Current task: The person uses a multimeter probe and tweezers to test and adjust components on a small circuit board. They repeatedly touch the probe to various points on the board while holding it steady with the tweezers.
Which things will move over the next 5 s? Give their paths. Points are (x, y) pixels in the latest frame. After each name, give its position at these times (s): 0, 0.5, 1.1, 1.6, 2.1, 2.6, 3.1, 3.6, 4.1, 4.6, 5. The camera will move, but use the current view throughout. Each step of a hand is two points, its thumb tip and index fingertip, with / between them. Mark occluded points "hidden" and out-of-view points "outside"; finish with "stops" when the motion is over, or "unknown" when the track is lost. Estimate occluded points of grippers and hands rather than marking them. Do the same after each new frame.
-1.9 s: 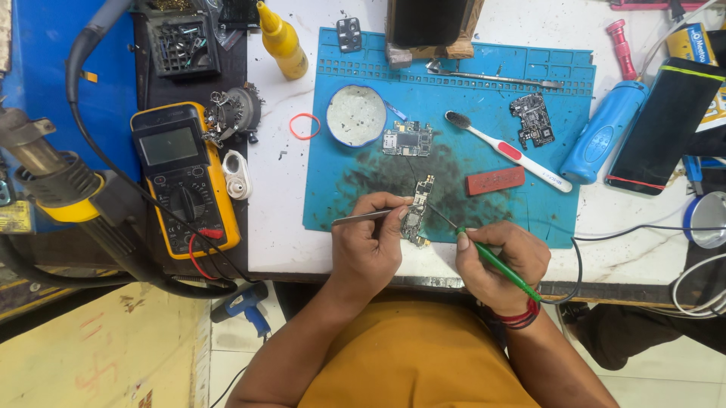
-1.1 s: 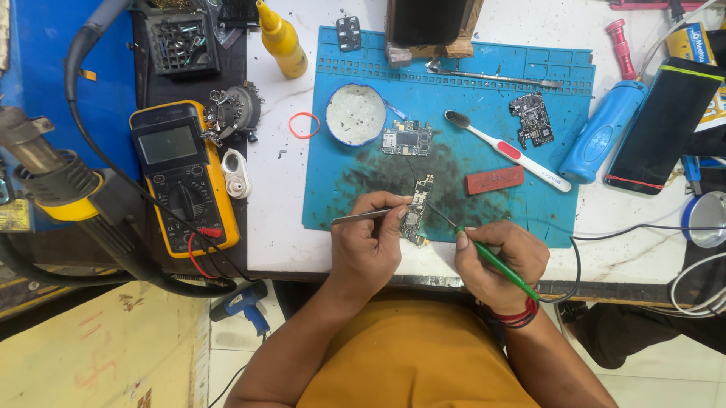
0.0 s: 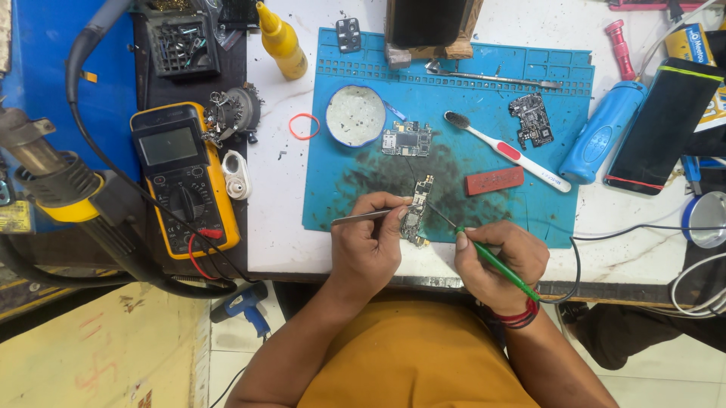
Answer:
right hand: (462, 235)/(474, 236) (462, 236)/(474, 237) (461, 236)/(474, 238) (461, 236)/(473, 237) (461, 237)/(473, 237) (461, 236)/(472, 236) (462, 236)/(474, 236) (473, 231)/(481, 233) (476, 229)/(485, 227) (466, 241)/(476, 242) (465, 237)/(475, 239)

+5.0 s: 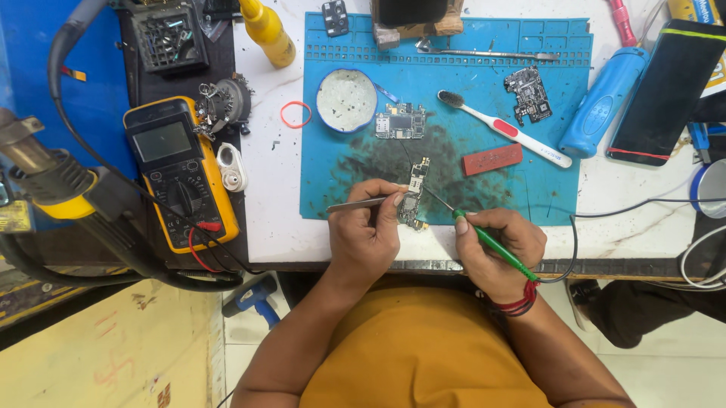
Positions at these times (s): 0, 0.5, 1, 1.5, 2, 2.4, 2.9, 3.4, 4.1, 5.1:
green-handled probe: (485, 238) (486, 236) (485, 235) (484, 235) (458, 226) (477, 219) stops
metal tweezers: (364, 202) (366, 203) (365, 204) (365, 203) (362, 203) (347, 209) stops
left hand: (397, 193)/(396, 187) (398, 192)/(396, 187) (397, 193)/(397, 187) (397, 194)/(394, 188) (395, 194)/(395, 187) (384, 198)/(379, 189) stops
right hand: (462, 218)/(473, 219) (463, 218)/(473, 217) (463, 216)/(472, 216) (464, 219)/(473, 216) (424, 234)/(439, 205) (469, 219)/(477, 189) (458, 210)/(466, 206) stops

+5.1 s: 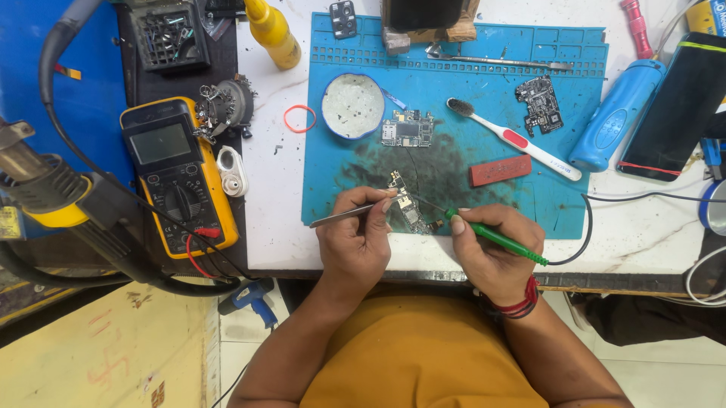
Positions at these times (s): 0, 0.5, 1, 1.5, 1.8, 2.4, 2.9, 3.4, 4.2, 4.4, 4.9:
green-handled probe: (483, 231) (483, 232) (489, 233) (443, 227) (447, 234) (465, 203) (482, 249) (484, 266) stops
metal tweezers: (352, 212) (351, 211) (350, 211) (327, 208) (325, 209) (349, 210) (358, 212) stops
narrow circuit board: (406, 204) (406, 205) (405, 204) (402, 202) (396, 231) (411, 206) (416, 201) stops
left hand: (386, 201)/(382, 194) (387, 201)/(381, 195) (386, 201)/(382, 194) (359, 198)/(353, 189) (354, 200)/(348, 192) (381, 203)/(376, 194) (393, 205)/(391, 200) stops
right hand: (458, 219)/(465, 214) (458, 219)/(465, 216) (462, 218)/(469, 215) (423, 240)/(420, 211) (425, 245)/(424, 216) (440, 203)/(445, 177) (475, 238)/(479, 223) (463, 245)/(476, 245) stops

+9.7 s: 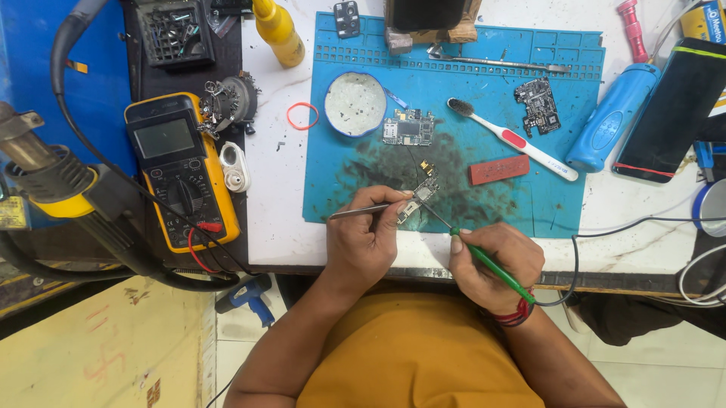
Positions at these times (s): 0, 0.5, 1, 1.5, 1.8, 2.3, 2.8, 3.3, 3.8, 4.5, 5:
right hand: (457, 237)/(468, 237) (460, 237)/(471, 238) (461, 238)/(473, 236) (461, 238)/(473, 236) (464, 236)/(475, 234) (463, 238)/(473, 235) (466, 234)/(477, 232) (464, 236)/(474, 233) (471, 233)/(481, 233) (465, 232)/(476, 233) (466, 231)/(478, 230)

